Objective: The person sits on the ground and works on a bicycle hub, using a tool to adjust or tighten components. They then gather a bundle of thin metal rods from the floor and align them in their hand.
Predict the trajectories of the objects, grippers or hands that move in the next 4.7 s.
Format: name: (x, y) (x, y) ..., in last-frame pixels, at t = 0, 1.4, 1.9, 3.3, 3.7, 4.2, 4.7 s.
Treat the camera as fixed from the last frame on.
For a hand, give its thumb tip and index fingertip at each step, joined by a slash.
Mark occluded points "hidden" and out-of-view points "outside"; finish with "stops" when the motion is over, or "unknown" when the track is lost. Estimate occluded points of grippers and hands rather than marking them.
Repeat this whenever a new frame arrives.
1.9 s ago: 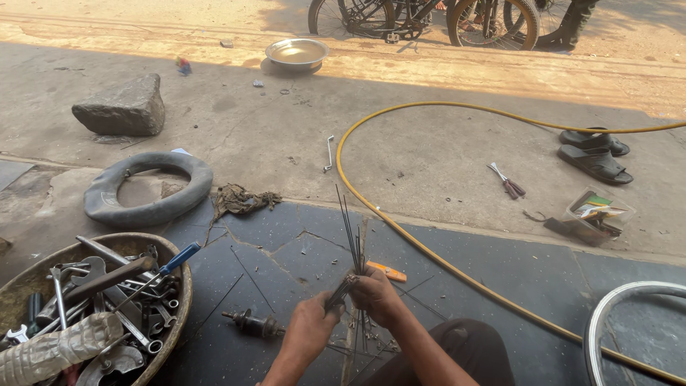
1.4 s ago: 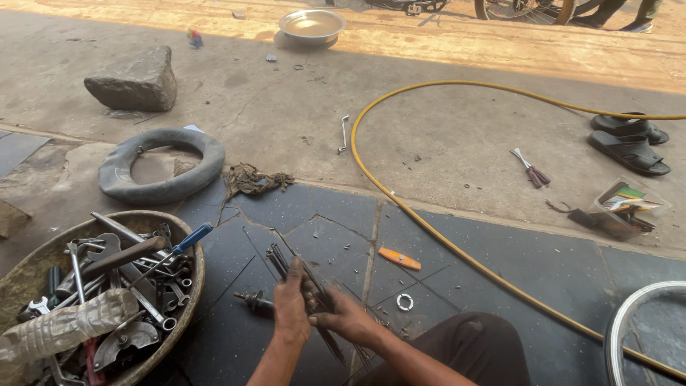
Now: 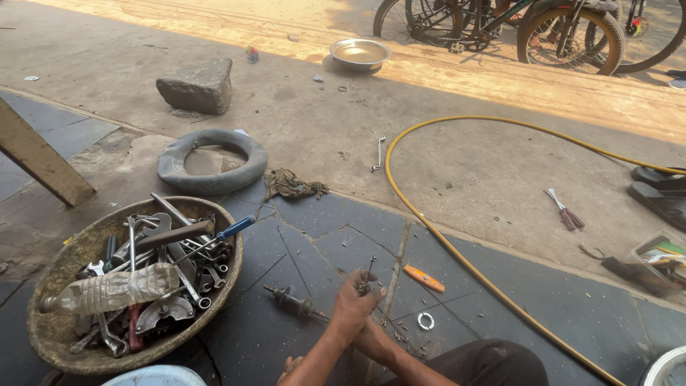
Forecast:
bundle of thin metal spokes: (363, 292) (309, 263) (269, 270) (333, 291) (336, 292) (329, 292) (335, 300)
left hand: (383, 287)/(376, 283) (316, 237)/(325, 243) (250, 226)/(260, 230) (350, 268)/(347, 271) (358, 275)/(357, 277) (340, 258)/(343, 271) (355, 271)/(348, 284)
right hand: (341, 327)/(337, 320) (383, 307)/(386, 291) (390, 312)/(394, 311) (350, 313)/(350, 309) (346, 309)/(344, 305) (342, 318)/(342, 319) (330, 335)/(325, 330)

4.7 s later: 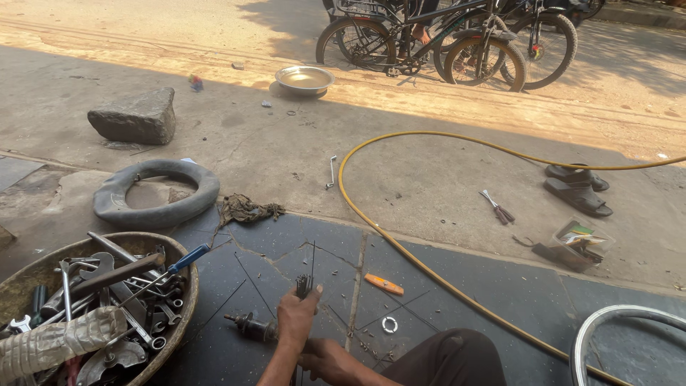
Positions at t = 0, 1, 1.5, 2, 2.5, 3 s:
bundle of thin metal spokes: (301, 320) (297, 319) (294, 320) (293, 313) (273, 308) (290, 310)
left hand: (319, 287)/(313, 302) (294, 283)/(298, 288) (285, 284)/(288, 290) (289, 283)/(292, 288) (261, 277)/(269, 278) (282, 286)/(292, 289)
right hand: (299, 357)/(295, 353) (303, 345)/(299, 356) (301, 355)/(298, 351) (305, 340)/(298, 349) (322, 321)/(302, 338) (349, 299)/(315, 314)

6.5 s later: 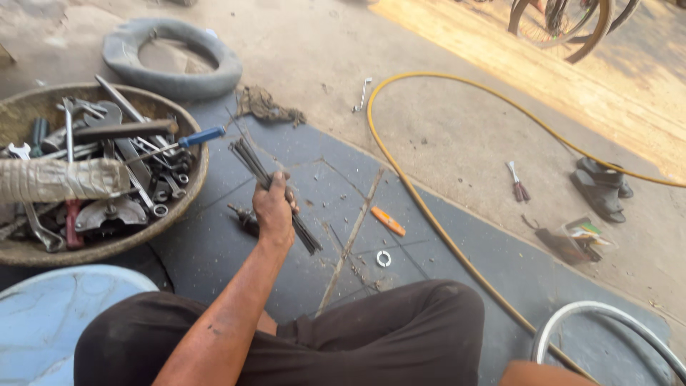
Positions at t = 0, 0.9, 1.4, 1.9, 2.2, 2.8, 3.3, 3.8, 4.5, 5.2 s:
bundle of thin metal spokes: (274, 195) (134, 154) (152, 154) (153, 156) (165, 162) (180, 164) (190, 164) (202, 166) stops
metal bicycle hub with axle: (248, 221) (248, 221) (248, 221) (269, 231) (294, 223) (303, 235) stops
left hand: (278, 173)/(285, 178) (111, 116)/(140, 118) (123, 116)/(148, 116) (126, 120)/(148, 123) (140, 129)/(161, 131) (155, 131)/(172, 132) (169, 131)/(186, 131) (179, 132)/(195, 132) stops

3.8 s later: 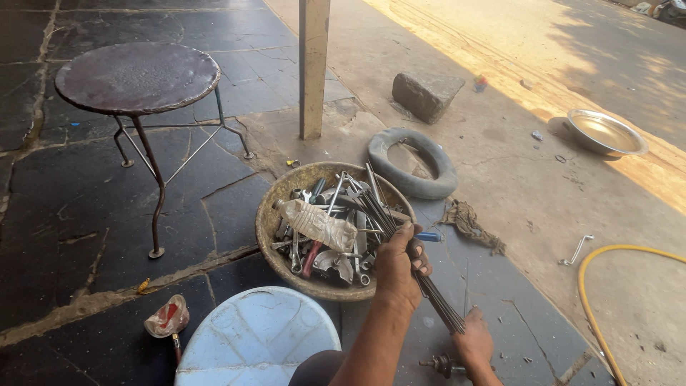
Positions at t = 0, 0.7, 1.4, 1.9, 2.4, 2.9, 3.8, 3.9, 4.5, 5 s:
bundle of thin metal spokes: (409, 259) (408, 262) (410, 261) (409, 262) (406, 253) (400, 249) (394, 245) (405, 255) (462, 314) (445, 290)
left hand: (407, 226)/(418, 230) (407, 226)/(418, 232) (410, 226)/(421, 232) (409, 228)/(422, 234) (408, 222)/(420, 230) (405, 221)/(419, 230) (399, 223)/(413, 230) (415, 230)/(425, 240) (493, 297)/(484, 306) (458, 268)/(460, 287)
right hand: (456, 320)/(474, 318) (454, 318)/(469, 311) (474, 324)/(485, 314) (459, 317)/(469, 322) (455, 334)/(464, 334) (459, 329)/(470, 326) (498, 337)/(508, 325) (521, 343)/(523, 332) (481, 333)/(483, 338) outside

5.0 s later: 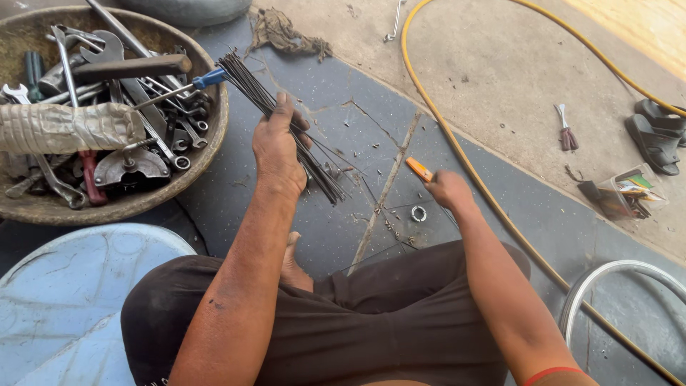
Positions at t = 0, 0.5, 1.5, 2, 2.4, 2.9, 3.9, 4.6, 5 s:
bundle of thin metal spokes: (282, 127) (286, 131) (295, 132) (295, 132) (296, 134) (301, 137) (331, 152) (376, 187) (376, 191)
left hand: (282, 96)/(295, 115) (278, 99)/(294, 117) (287, 96)/(306, 116) (286, 97)/(306, 115) (290, 98)/(310, 117) (294, 98)/(312, 118) (347, 129)/(344, 132) (385, 207)/(387, 197) (378, 212)/(379, 209)
right hand: (423, 185)/(432, 183) (428, 198)/(431, 196) (430, 211)/(430, 211) (418, 202)/(417, 197) (381, 208)/(388, 204) (375, 248)/(373, 237) (398, 172)/(384, 179) (399, 177)/(383, 173) (366, 193)/(370, 184)

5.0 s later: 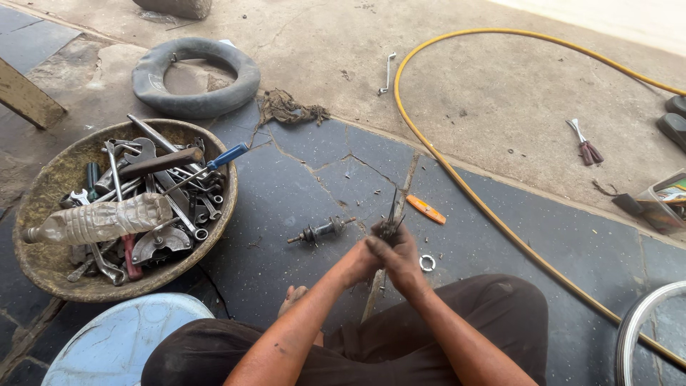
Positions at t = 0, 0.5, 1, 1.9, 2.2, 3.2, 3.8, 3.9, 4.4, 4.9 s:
bundle of thin metal spokes: (386, 234) (387, 240) (389, 239) (315, 203) (315, 204) (308, 210) (315, 214) stops
left hand: (392, 254)/(394, 250) (384, 253)/(385, 250) (384, 259)/(382, 257) (323, 189)/(325, 172) (327, 191)/(329, 172) (323, 188)/(325, 184) (328, 193)/(330, 191) (327, 192)/(329, 191) (329, 193)/(330, 192) (333, 193)/(333, 193)
right hand: (373, 238)/(377, 228) (369, 246)/(372, 233) (376, 238)/(376, 237) (388, 255)/(393, 248) (388, 250)/(392, 244) (392, 222)/(392, 216) (394, 219)/(393, 213) (394, 219)/(393, 213) (392, 222)/(391, 215) (399, 217)/(395, 216)

